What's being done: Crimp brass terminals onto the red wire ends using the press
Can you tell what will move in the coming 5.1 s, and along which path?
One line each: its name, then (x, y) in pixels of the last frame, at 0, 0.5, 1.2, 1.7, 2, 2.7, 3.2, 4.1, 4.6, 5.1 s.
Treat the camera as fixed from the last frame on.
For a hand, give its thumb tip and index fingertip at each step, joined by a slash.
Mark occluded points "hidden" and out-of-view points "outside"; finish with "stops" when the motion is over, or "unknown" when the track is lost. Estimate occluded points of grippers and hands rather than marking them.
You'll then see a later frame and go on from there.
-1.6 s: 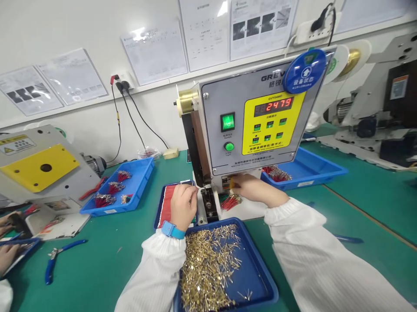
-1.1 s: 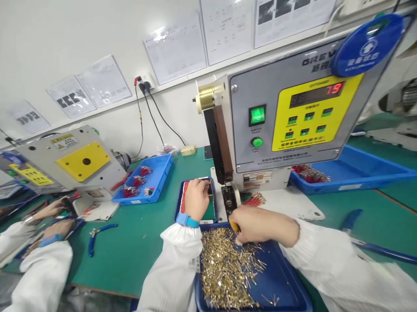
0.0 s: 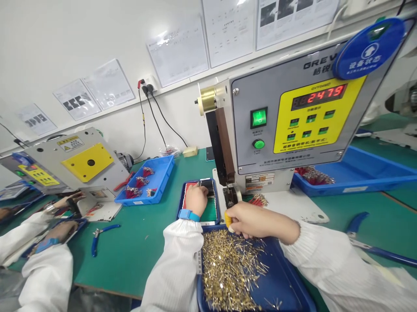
short wires with brass terminal: hidden hidden (224, 187) (224, 187) (223, 187) (224, 187) (224, 187) (225, 186) (232, 184) (232, 190)
left hand: (203, 191)/(208, 194) (203, 187)/(207, 190) (215, 188)/(221, 187) (216, 188)/(221, 188) (217, 188)/(221, 188) (216, 188)/(221, 188) (217, 188)/(221, 188) (218, 189)/(221, 187) (216, 187)/(217, 186) (216, 187)/(218, 191)
right hand: (234, 228)/(236, 230) (230, 210)/(236, 208) (232, 187)/(235, 190) (231, 185)/(235, 189) (232, 185)/(235, 189) (232, 185)/(235, 190) (232, 185)/(235, 190) (231, 186)/(235, 190) (238, 183)/(240, 188) (261, 187)/(256, 184)

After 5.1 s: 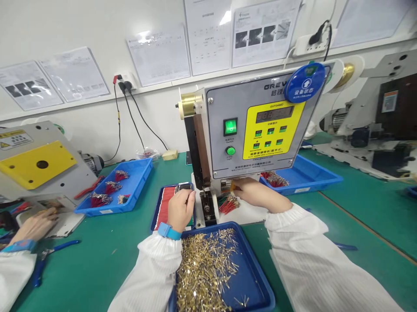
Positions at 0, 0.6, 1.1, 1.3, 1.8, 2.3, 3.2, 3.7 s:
short wires with brass terminal: (208, 195) (207, 204) (212, 208) (213, 208) (214, 210) (236, 186) (223, 196) hidden
left hand: (194, 192)/(195, 196) (203, 203)/(204, 204) (212, 209)/(212, 212) (211, 207)/(212, 213) (210, 207)/(208, 217) (201, 200)/(192, 214) stops
right hand: (234, 190)/(230, 187) (213, 203)/(219, 207) (215, 206)/(215, 209) (218, 206)/(216, 209) (219, 207)/(217, 211) (238, 185)/(238, 188) (228, 193)/(233, 196) (235, 207)/(234, 200)

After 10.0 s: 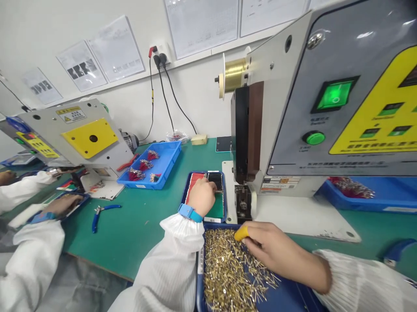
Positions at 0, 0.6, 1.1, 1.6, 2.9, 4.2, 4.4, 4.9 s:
left hand: (211, 187)/(214, 191) (214, 189)/(217, 194) (213, 191)/(215, 195) (212, 183)/(215, 185) (228, 184)/(232, 184) (226, 185)/(236, 184) stops
right hand: (244, 236)/(240, 243) (249, 235)/(242, 243) (246, 235)/(240, 241) (244, 235)/(239, 238) (246, 187)/(250, 188) (248, 183)/(250, 187) stops

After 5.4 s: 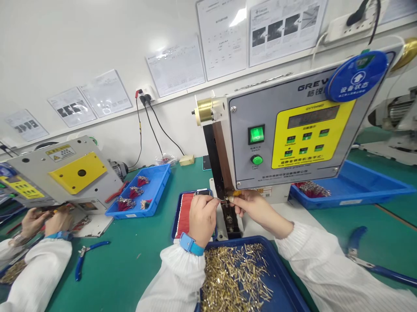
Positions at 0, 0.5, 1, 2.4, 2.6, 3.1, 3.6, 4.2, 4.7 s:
short wires with brass terminal: (223, 200) (224, 200) (222, 200) hidden hidden (250, 213) hidden hidden (248, 216)
right hand: (228, 196)/(232, 202) (229, 197)/(233, 202) (230, 198)/(236, 203) (268, 198)/(258, 196) (265, 206)/(260, 209) (269, 212)/(259, 211) (255, 226)/(252, 231) (254, 237)/(252, 243) (253, 251)/(250, 258)

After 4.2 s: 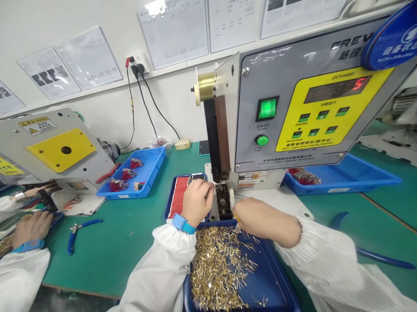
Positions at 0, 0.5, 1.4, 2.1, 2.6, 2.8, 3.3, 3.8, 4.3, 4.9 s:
left hand: (212, 187)/(215, 188) (210, 186)/(213, 188) (177, 188)/(180, 189) (177, 189)/(181, 190) (178, 185)/(180, 190) (178, 184)/(181, 188) (197, 193)/(200, 197) (198, 192)/(199, 196) (197, 192)/(199, 196) (197, 191)/(200, 192)
right hand: (245, 219)/(242, 224) (243, 231)/(239, 237) (213, 235)/(218, 240) (206, 234)/(225, 238) stops

